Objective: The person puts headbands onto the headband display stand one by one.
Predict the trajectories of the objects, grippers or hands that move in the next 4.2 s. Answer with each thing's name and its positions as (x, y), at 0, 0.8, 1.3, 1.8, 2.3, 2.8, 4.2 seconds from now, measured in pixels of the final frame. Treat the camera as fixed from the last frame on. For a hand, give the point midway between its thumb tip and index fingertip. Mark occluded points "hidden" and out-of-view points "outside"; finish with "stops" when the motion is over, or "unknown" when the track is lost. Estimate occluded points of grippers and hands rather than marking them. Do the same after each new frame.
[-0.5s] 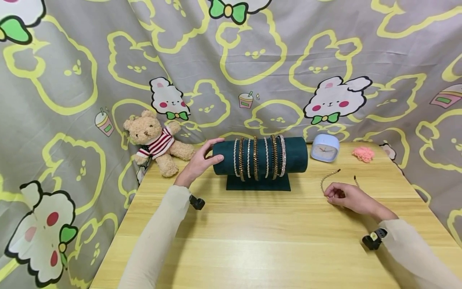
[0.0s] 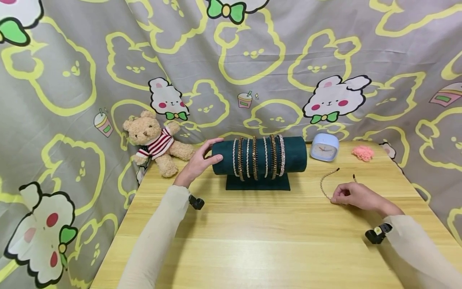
thin braided gold headband: (328, 193) (327, 192) (325, 191) (326, 186) (333, 166) (329, 158) (311, 152)
right hand: (335, 202) (333, 200) (331, 195) (331, 189) (337, 171) (337, 163) (313, 147)

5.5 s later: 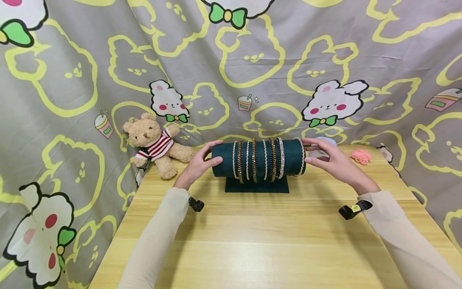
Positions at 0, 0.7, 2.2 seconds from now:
thin braided gold headband: (303, 156) (298, 156) (291, 157)
right hand: (305, 149) (299, 149) (292, 149)

